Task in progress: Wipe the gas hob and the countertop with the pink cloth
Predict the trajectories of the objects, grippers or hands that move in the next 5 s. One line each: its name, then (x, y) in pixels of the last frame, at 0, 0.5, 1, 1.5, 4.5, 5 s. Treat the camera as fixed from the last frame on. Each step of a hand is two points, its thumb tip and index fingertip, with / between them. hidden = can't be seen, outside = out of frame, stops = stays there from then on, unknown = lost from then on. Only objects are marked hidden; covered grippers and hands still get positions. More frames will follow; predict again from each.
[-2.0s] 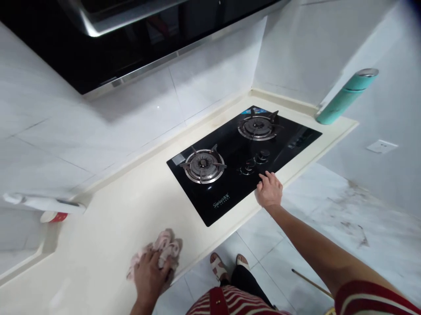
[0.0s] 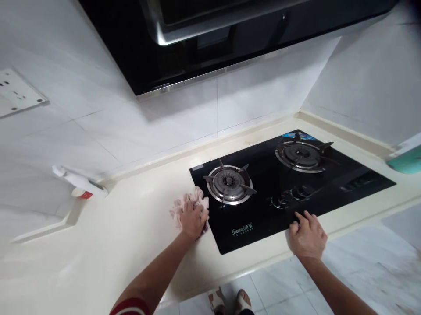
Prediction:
pink cloth: (191, 208) (209, 268) (182, 232) (184, 205) (216, 264) (184, 279)
left hand: (205, 211)/(202, 208) (214, 266)/(212, 272) (158, 226)/(155, 219) (200, 207)/(194, 194) (247, 298)/(237, 270) (194, 304)/(198, 282)

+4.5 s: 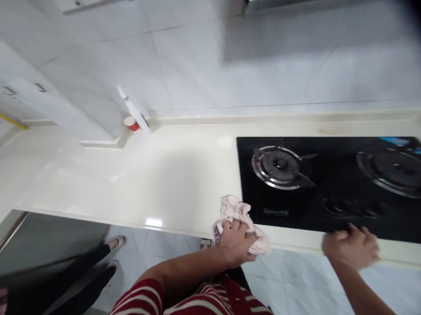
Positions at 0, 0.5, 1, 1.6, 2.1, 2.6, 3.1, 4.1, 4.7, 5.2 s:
pink cloth: (237, 223) (204, 220) (235, 220) (302, 262) (350, 229) (270, 234) (364, 252) (346, 248) (303, 239) (221, 232)
left hand: (257, 257)/(255, 235) (207, 240)/(215, 228) (244, 238)/(243, 223) (319, 269)/(313, 249) (332, 230)/(316, 206) (229, 214)/(229, 208) (229, 221)/(230, 213) (338, 267)/(346, 241) (294, 260)/(300, 239) (216, 250)/(219, 231)

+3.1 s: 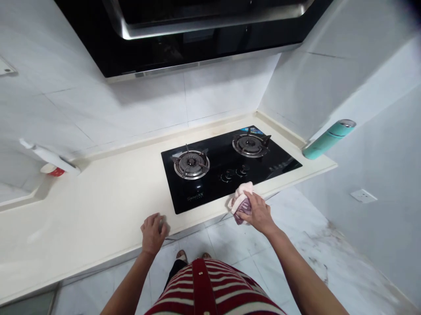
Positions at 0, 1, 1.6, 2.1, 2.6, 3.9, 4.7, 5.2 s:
pink cloth: (241, 202) (236, 205) (215, 212) (162, 238) (98, 269) (155, 252) (46, 294) outside
left hand: (164, 224)/(165, 217) (238, 220)/(236, 200) (213, 229)/(212, 212) (159, 257)/(158, 238) (91, 286)/(91, 266) (153, 267)/(156, 248) outside/(42, 292) outside
right hand: (239, 213)/(243, 193) (247, 214)/(234, 197) (222, 217)/(214, 205) (170, 246)/(163, 228) (107, 275)/(98, 256) (164, 253)/(160, 245) (57, 301)/(47, 285) outside

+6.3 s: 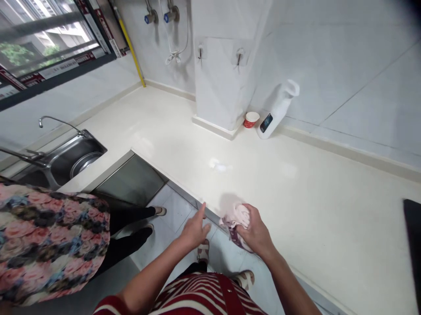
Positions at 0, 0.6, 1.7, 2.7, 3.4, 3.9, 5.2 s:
pink cloth: (237, 222) (234, 220) (233, 219) (233, 219) (202, 225) (185, 186) (192, 191)
left hand: (210, 225)/(205, 204) (199, 216)/(204, 203) (206, 224)/(211, 219) (177, 236)/(175, 238) (204, 218)/(203, 208) (196, 194)/(193, 184) (200, 196)/(196, 189)
right hand: (238, 225)/(241, 206) (236, 222)/(240, 205) (236, 222)/(240, 206) (235, 222)/(240, 206) (213, 224)/(210, 212) (288, 233)/(291, 227) (287, 230)/(290, 224)

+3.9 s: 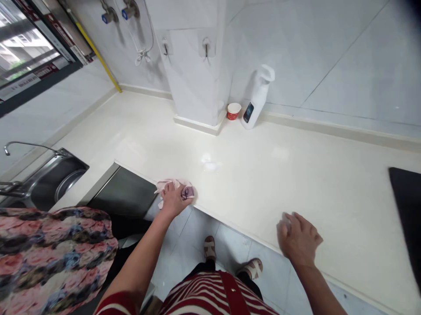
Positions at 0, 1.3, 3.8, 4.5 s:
pink cloth: (176, 192) (184, 196) (325, 294) (240, 203)
left hand: (189, 199)/(185, 188) (194, 200)/(189, 193) (297, 265)/(285, 242) (231, 198)/(236, 181)
right hand: (285, 222)/(288, 215) (284, 219)/(286, 212) outside (273, 277)/(267, 272)

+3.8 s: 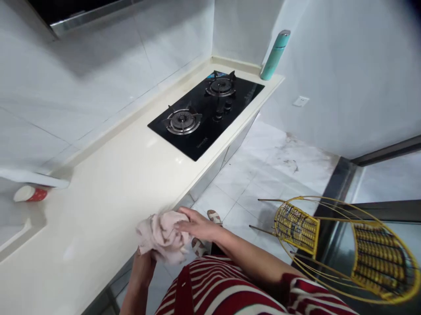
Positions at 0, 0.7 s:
pink cloth: (164, 236) (119, 249)
left hand: (154, 239)/(152, 229) (104, 261)/(94, 246)
right hand: (172, 232)/(177, 224) (177, 247)/(177, 246)

